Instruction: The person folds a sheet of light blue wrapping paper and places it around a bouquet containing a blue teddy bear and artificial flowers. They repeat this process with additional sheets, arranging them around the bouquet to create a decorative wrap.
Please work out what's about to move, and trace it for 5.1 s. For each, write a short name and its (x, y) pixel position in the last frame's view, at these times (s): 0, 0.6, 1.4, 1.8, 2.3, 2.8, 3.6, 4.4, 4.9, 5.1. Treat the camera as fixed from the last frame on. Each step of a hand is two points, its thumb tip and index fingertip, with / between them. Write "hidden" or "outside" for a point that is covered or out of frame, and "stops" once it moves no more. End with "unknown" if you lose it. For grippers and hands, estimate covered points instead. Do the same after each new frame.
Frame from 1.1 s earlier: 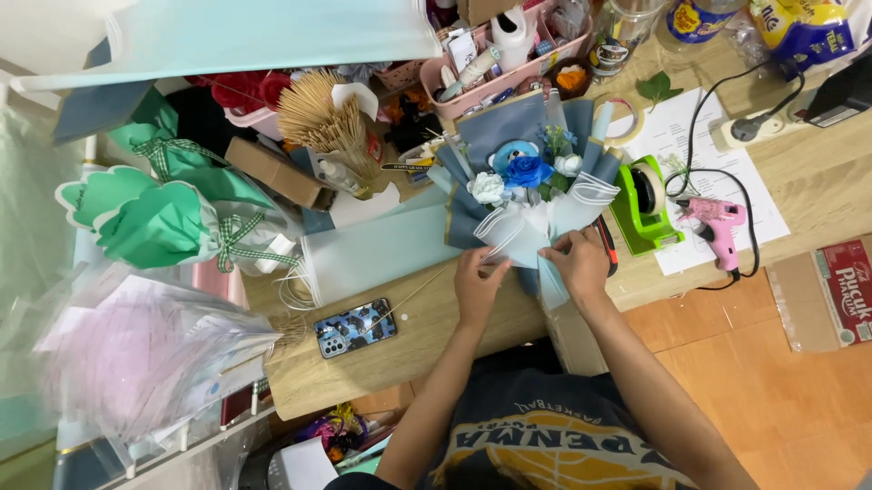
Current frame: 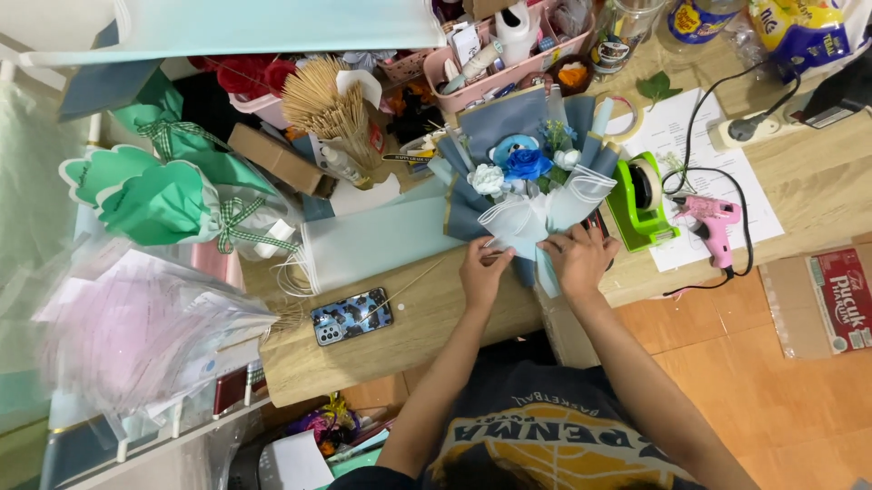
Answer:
light blue wrapping paper sheet with white stripes: (518, 227) (520, 224) (520, 221) (521, 221) (528, 219) (524, 222) (522, 272) (539, 264) (553, 267) (553, 262)
left hand: (516, 251)/(493, 240) (524, 242)/(494, 198) (493, 213)/(490, 208) (494, 218)/(485, 212) (520, 215)/(505, 213) (536, 249)/(518, 240) (512, 273)/(511, 266) (505, 270)/(507, 255) (483, 271)/(442, 244) (499, 270)/(487, 251)
right hand: (540, 243)/(551, 242) (541, 245)/(553, 252) (530, 256)/(551, 252) (530, 253)/(552, 249) (532, 254)/(552, 245) (540, 267)/(554, 242) (550, 272)/(553, 258) (541, 299)/(564, 256) (595, 267)/(596, 260) (599, 264)/(597, 257)

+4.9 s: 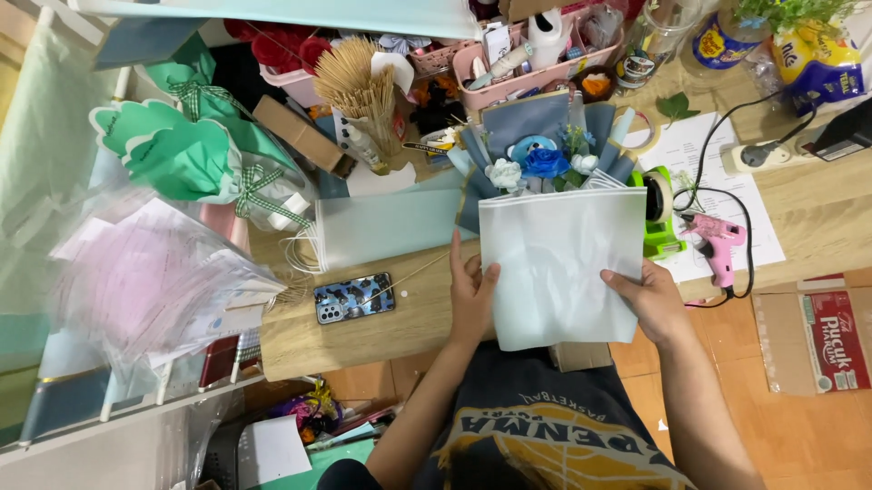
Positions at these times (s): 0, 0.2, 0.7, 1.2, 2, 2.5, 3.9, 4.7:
light blue wrapping paper sheet with white stripes: (561, 269) (561, 266) (531, 254) (528, 245) (506, 247) (530, 268) (523, 268) (518, 274)
left hand: (492, 267)/(454, 237) (508, 268)/(496, 249) (514, 261)/(509, 247) (517, 266)/(521, 242) (524, 265)/(516, 253) (520, 276)/(521, 258) (535, 284)/(513, 269) (537, 280)/(510, 269)
right hand: (602, 274)/(603, 267) (606, 272)/(604, 265) (572, 289)/(562, 247) (524, 295)/(534, 252) (508, 308)/(508, 261) (555, 276)/(550, 264) (542, 286)/(547, 282) (525, 293)/(522, 276)

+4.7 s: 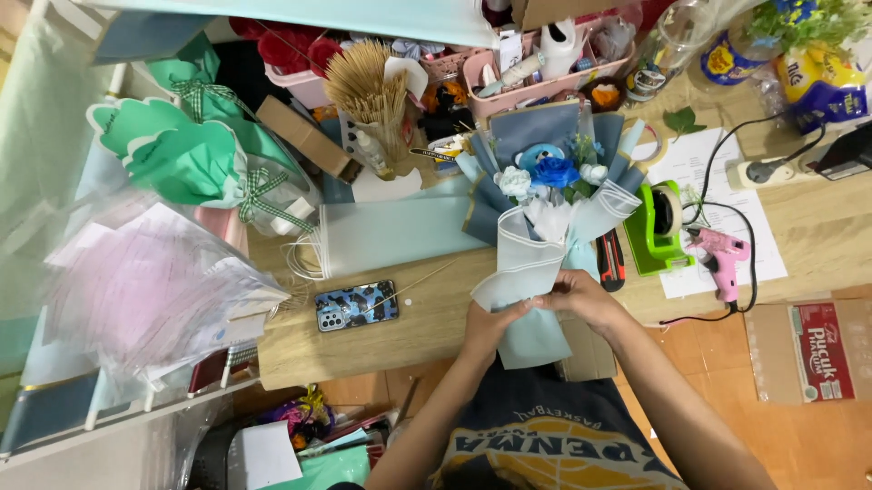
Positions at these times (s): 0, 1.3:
left hand: (547, 294)/(516, 280) (492, 292)/(491, 269)
right hand: (530, 305)/(527, 287) (567, 289)/(524, 289)

